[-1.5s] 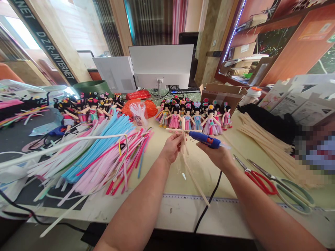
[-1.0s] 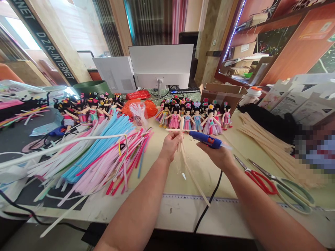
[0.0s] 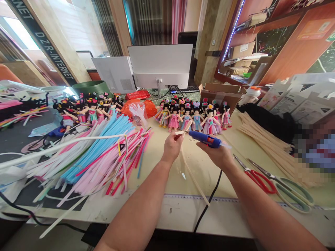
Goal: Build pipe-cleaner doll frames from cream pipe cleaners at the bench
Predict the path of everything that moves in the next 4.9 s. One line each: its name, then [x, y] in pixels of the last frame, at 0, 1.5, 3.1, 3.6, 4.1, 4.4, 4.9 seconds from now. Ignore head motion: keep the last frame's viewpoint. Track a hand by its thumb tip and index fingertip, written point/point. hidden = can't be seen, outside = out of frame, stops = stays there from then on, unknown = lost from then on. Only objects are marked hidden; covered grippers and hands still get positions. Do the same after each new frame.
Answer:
blue hot glue gun: [206, 139] [206, 139] [237, 150] stops
cream pipe-cleaner doll frame: [182, 133] [182, 132] [177, 129] [179, 129] [175, 128] [175, 128] [180, 127]
long cream pipe cleaner: [192, 177] [192, 177] [192, 177] [192, 177] [192, 177] [193, 175] [229, 158]
left hand: [183, 136]/[184, 134] [183, 135]/[183, 135] [180, 132]/[178, 133] [182, 133]/[178, 133] [177, 131]/[175, 131] [176, 131]/[175, 132] [182, 128]/[181, 131]

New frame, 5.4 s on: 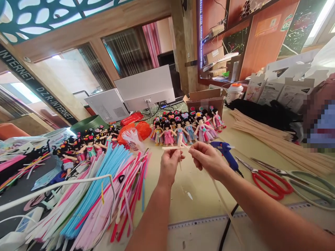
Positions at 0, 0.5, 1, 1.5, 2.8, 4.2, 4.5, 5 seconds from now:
cream pipe-cleaner doll frame: [179, 148] [182, 148] [185, 149] [187, 148] [188, 150] [189, 152] stops
long cream pipe cleaner: [216, 188] [220, 188] [220, 190] [221, 190] [221, 193] [229, 195] [229, 196] [229, 193]
left hand: [181, 148]/[179, 150] [182, 150]/[181, 152] [186, 151]/[184, 153] [186, 151]/[185, 153] [185, 153]/[186, 152] [187, 153]/[186, 155] [187, 153]/[185, 156] [187, 151]/[182, 154]
right hand: [187, 149]/[192, 154] [189, 148]/[198, 156] [189, 148]/[199, 157] [188, 148]/[201, 157] [188, 150]/[194, 156] stops

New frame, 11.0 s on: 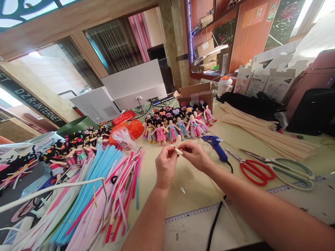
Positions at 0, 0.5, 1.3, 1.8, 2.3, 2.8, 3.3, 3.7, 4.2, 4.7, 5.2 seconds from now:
long cream pipe cleaner: [216, 187] [217, 187] [220, 191] [216, 185] [218, 189] [218, 189] [200, 191] stops
left hand: [179, 151]/[176, 150] [179, 149]/[175, 150] [178, 149]/[175, 151] [178, 152]/[176, 148] [177, 153]/[179, 149] [175, 150]/[174, 147] [178, 149]/[175, 149] [179, 148]/[178, 149] [179, 149]/[179, 150] [179, 148]/[177, 153] [180, 151]/[178, 156]

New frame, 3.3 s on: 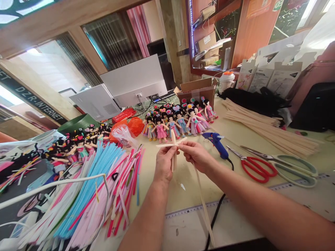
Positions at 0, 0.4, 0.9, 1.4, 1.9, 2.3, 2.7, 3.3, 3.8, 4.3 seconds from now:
cream pipe-cleaner doll frame: [174, 144] [175, 145] [177, 145] [177, 146] [178, 150] [178, 146] [178, 145] [179, 147] [179, 150] [180, 150]
long cream pipe cleaner: [200, 188] [200, 189] [200, 187] [199, 187] [201, 188] [204, 181] [206, 179] [209, 179] [214, 180] [215, 182]
left hand: [178, 146]/[175, 147] [179, 145]/[178, 146] [179, 146]/[179, 148] [179, 145]/[177, 150] [180, 148]/[178, 154] [180, 146]/[177, 148] [179, 148]/[179, 150] [180, 148]/[179, 151] [180, 151]/[179, 153] [182, 152]/[180, 155]
right hand: [177, 146]/[179, 149] [177, 146]/[178, 147] [178, 147]/[179, 148] [177, 147]/[180, 149] [180, 150]/[180, 147] [179, 146]/[180, 147] [179, 147]/[179, 149] [181, 147]/[185, 152] [180, 151]/[182, 152] [181, 151]/[183, 150]

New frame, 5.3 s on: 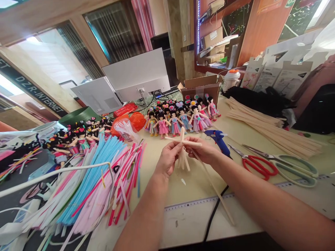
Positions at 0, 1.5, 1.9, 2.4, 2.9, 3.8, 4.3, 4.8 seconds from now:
long cream pipe cleaner: [210, 179] [205, 176] [205, 175] [212, 182] [209, 177] [209, 170] [207, 106] [199, 130]
left hand: [185, 144]/[183, 146] [180, 144]/[180, 143] [180, 143]/[180, 142] [175, 144]/[177, 144] [175, 144]/[178, 145] [184, 146]/[182, 145] [183, 145]/[183, 144] [183, 144]/[185, 144]
right hand: [181, 144]/[187, 146] [178, 144]/[179, 146] [178, 146]/[181, 147] [177, 148]/[181, 149] [179, 146]/[182, 148] [182, 144]/[183, 148] [181, 144]/[184, 148] [183, 144]/[188, 146]

